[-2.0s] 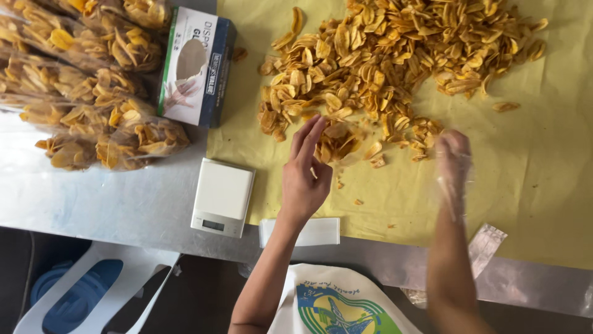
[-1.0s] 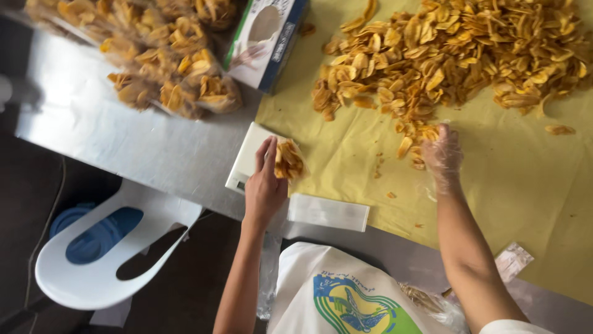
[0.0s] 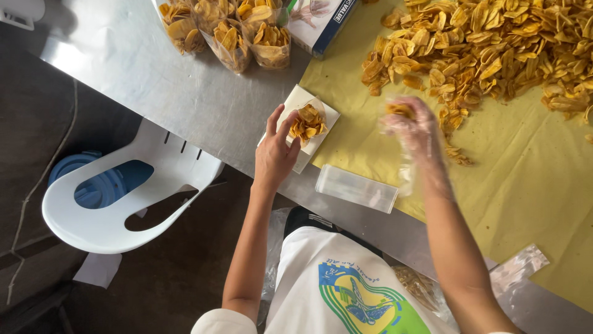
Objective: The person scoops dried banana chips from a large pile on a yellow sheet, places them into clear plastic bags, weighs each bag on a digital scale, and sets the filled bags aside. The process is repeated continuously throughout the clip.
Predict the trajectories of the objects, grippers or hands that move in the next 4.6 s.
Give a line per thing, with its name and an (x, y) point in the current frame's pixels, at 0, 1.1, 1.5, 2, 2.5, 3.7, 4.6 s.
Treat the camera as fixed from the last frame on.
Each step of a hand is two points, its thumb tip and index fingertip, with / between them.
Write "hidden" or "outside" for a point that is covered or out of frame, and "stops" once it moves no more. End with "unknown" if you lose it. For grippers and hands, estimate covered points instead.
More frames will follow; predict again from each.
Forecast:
left hand: (298, 141)/(296, 114) (274, 156)/(266, 131) (268, 156)/(260, 134) (264, 157)/(256, 136) (263, 160)/(254, 140) (268, 158)/(263, 139) (271, 152)/(266, 133)
right hand: (388, 117)/(392, 105) (411, 145)/(428, 129) (397, 131)/(400, 128) (327, 108)/(325, 95) (356, 129)/(354, 119) (374, 144)/(395, 135) (359, 134)/(364, 131)

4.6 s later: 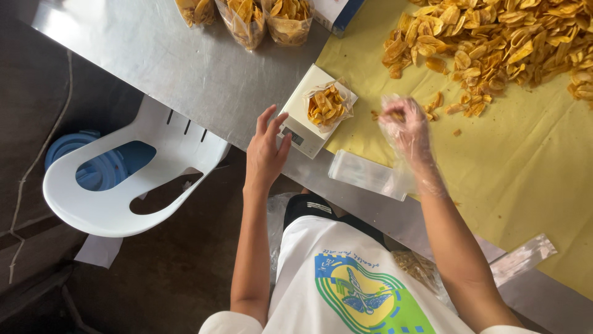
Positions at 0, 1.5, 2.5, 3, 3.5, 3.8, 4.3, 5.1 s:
clear plastic bag of banana chips: hidden hidden hidden hidden hidden (361, 173) (406, 187) (469, 165)
left hand: (290, 136)/(286, 115) (386, 57)/(390, 44) (384, 188)/(381, 186) (384, 189)/(395, 181) (382, 188)/(393, 179) (386, 185)/(395, 181) (406, 181)/(401, 177) (456, 210)/(475, 207)
right hand: (381, 120)/(387, 117) (445, 165)/(446, 162) (460, 199)/(461, 193) (453, 199)/(456, 194) (452, 199)/(453, 195) (446, 198)/(449, 193) (460, 191)/(452, 181) (467, 159)/(465, 146)

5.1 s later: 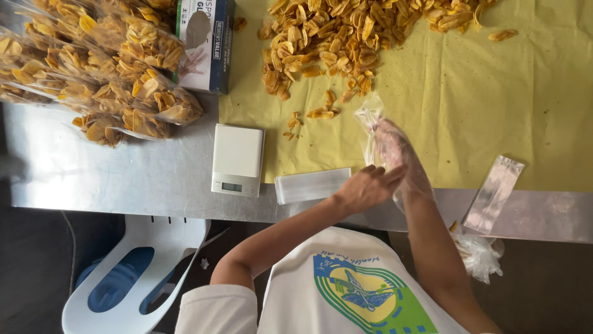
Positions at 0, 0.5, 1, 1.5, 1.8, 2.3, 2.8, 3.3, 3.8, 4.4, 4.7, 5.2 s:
clear plastic bag of banana chips: (378, 137) (399, 142) (368, 121) (347, 68) (350, 66) (350, 61) (351, 66) (358, 69) (349, 65) (350, 63) (345, 70) (329, 80)
left hand: (384, 184)/(397, 173) (383, 172)/(402, 160) (386, 147)/(399, 122) (334, 83)/(336, 46) (342, 78)/(344, 45) (343, 72)/(342, 41) (347, 77)/(339, 47) (346, 75)/(340, 38) (331, 80)/(327, 48) (338, 75)/(328, 38) (340, 77)/(330, 43) (316, 99)/(310, 60)
right hand: (378, 132)/(375, 120) (398, 104)/(392, 105) (380, 121)/(368, 105) (537, 27)/(518, 9) outside outside/(451, 3) outside (420, 53)/(397, 43) (408, 37)/(384, 57) (415, 0)/outside (359, 28)/(367, 10) (390, 122)/(366, 129)

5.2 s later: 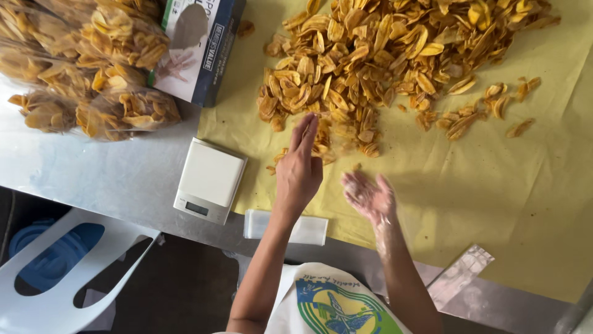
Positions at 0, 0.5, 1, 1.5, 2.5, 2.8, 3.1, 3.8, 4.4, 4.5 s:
clear plastic bag of banana chips: (330, 137) (331, 121) (343, 119) (320, 143) (217, 185) (217, 185) (217, 185) (217, 185) (236, 189) (218, 203)
left hand: (310, 163)/(313, 119) (316, 147)/(315, 104) (340, 144)/(336, 97) (306, 170)/(299, 124) (197, 210)/(191, 182) (195, 211)/(194, 191) (190, 226)/(190, 208) (173, 263)/(168, 249) (230, 168)/(234, 166) (195, 194)/(210, 180)
right hand: (384, 174)/(357, 172) (404, 49)/(373, 62) (432, 93)/(416, 67) (400, 164)/(423, 129) (530, 81)/(563, 82) (475, 83)/(508, 67) (415, 134)/(424, 111) (309, 153)/(314, 139) (327, 165)/(332, 154) (370, 161)/(377, 149)

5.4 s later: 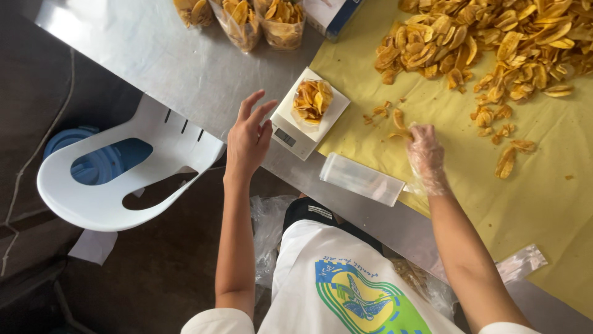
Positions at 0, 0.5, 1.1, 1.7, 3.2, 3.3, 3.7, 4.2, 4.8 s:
clear plastic bag of banana chips: (311, 102) (311, 102) (311, 111) (314, 110) outside outside outside outside outside
left hand: (268, 122)/(275, 102) (261, 142)/(263, 125) (295, 114)/(301, 98) (300, 114)/(307, 101) outside unknown
right hand: (409, 142)/(411, 131) (408, 129)/(414, 123) (381, 122)/(387, 117) (427, 103)/(431, 101) (433, 157)/(414, 148) (429, 150)/(419, 144) (416, 136)/(417, 132) (419, 159)/(423, 150) (437, 241)/(444, 232)

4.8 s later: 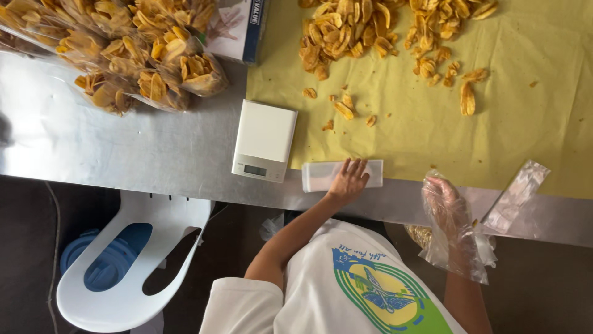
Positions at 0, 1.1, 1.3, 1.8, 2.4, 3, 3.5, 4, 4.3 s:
clear plastic bag: hidden (337, 174) (339, 172) (383, 156) (392, 140) (372, 63) (383, 27) (390, 41) (392, 43)
left hand: (362, 180)/(363, 173) (358, 176)/(369, 172) (367, 176)/(363, 173) (394, 164)/(402, 157) (396, 151)/(410, 135) (362, 88)/(374, 63) (372, 60)/(382, 31) (393, 66)/(394, 23) (380, 66)/(381, 19)
right hand: (426, 191)/(430, 179) (418, 195)/(420, 183) (415, 175)/(408, 165) (407, 167)/(401, 162) (400, 151)/(391, 140) (463, 1)/outside (401, 6)/outside (447, 13)/outside (423, 38)/(429, 11)

